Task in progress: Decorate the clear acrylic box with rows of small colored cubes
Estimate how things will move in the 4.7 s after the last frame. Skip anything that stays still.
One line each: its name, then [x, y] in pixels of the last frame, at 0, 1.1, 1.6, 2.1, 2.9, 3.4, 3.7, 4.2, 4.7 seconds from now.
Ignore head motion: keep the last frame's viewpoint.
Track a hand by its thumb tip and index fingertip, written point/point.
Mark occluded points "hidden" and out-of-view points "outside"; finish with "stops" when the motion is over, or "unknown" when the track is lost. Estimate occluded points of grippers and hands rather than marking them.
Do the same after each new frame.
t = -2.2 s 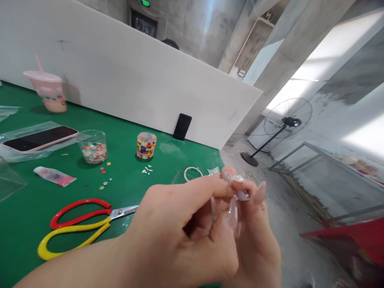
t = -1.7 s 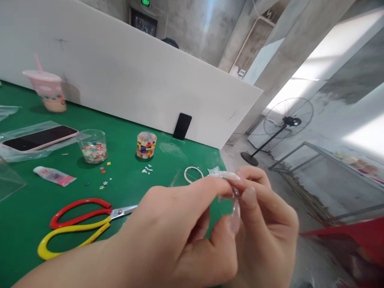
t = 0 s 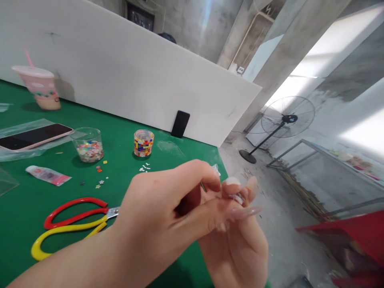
small pale strip of adhesive tape: [238, 199] [244, 201] [243, 201] [242, 198] [230, 185] [236, 179] [237, 181] [239, 185] [242, 190]
left hand: [218, 188]/[213, 205] [235, 207]/[213, 238] [240, 210]/[207, 241] [245, 201]/[219, 226] [225, 187]/[216, 210] [218, 187]/[216, 199] [234, 205]/[210, 218] [235, 253]/[213, 232] [254, 221]/[218, 212]
right hand: [236, 187]/[245, 192] [245, 188]/[234, 198] [244, 185]/[235, 194] [253, 184]/[243, 180] [236, 177]/[226, 177] [246, 168]/[239, 175] [251, 176]/[239, 187] [245, 204]/[232, 228] [238, 179]/[225, 180]

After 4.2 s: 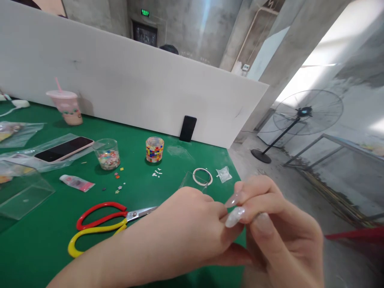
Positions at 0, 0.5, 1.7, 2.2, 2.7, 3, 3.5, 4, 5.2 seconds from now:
small pale strip of adhesive tape: [245, 188] [247, 193] [242, 207] [244, 198] [252, 218] [252, 220] [254, 214] [252, 211] [245, 205]
left hand: [248, 254]/[226, 233] [260, 221]/[228, 214] [241, 187]/[216, 228] [228, 177]/[212, 212] [218, 216]/[220, 234] [214, 216]/[221, 245] [217, 218]/[227, 237] [225, 214]/[223, 236] [218, 209]/[214, 236]
right hand: [250, 205]/[240, 226] [243, 182]/[231, 184] [250, 202]/[228, 186] [230, 202]/[252, 189] [247, 219]/[244, 202] [249, 220]/[242, 208] [254, 209]/[246, 209] [254, 210]/[233, 203] [261, 193]/[224, 192]

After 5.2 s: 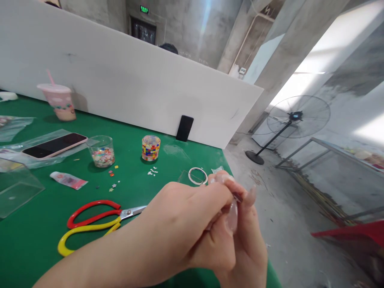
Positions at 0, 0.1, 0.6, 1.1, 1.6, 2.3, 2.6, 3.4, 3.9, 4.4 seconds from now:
small pale strip of adhesive tape: [237, 198] [238, 199] [237, 197] [234, 197] [232, 198] [231, 198] [231, 201] [229, 197] [228, 197] [228, 200]
left hand: [212, 203]/[208, 227] [217, 209]/[209, 230] [216, 207]/[208, 223] [209, 208]/[203, 222] [208, 214]/[196, 231] [203, 214]/[196, 229] [198, 217]/[191, 233] [209, 211]/[191, 225] [205, 212]/[190, 227] [216, 216]/[195, 231]
right hand: [252, 187]/[218, 186] [253, 186]/[220, 185] [250, 185]/[214, 189] [243, 185]/[217, 187] [241, 184]/[219, 192] [238, 181]/[216, 189] [240, 183]/[217, 192] [238, 184]/[215, 188] [236, 180]/[211, 185] [233, 182]/[210, 193]

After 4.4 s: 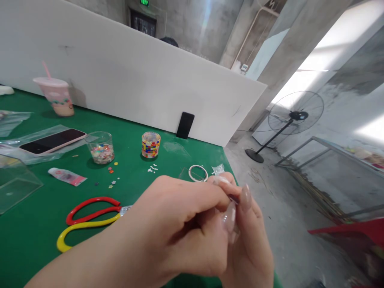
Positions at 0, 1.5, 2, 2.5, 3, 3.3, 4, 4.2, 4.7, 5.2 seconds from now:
small pale strip of adhesive tape: [233, 201] [229, 196] [237, 196] [238, 196] [241, 201] [246, 201] [240, 197] [240, 197] stops
left hand: [219, 216]/[197, 233] [205, 191]/[199, 223] [213, 190]/[199, 230] [220, 189]/[210, 229] [242, 201]/[229, 232] [259, 194]/[249, 212] [212, 211]/[218, 228] [214, 210]/[221, 221] [217, 202]/[234, 213] [224, 185]/[216, 227]
right hand: [239, 181]/[213, 193] [230, 188]/[213, 188] [242, 180]/[224, 187] [240, 190]/[223, 183] [243, 191]/[219, 192] unknown

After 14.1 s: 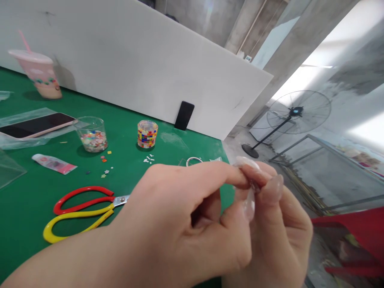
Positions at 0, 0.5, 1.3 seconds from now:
left hand: [238, 200]/[226, 218] [225, 183]/[231, 217] [236, 195]/[242, 212]
right hand: [269, 178]/[244, 172] [271, 175]/[245, 172] [254, 174]/[240, 166]

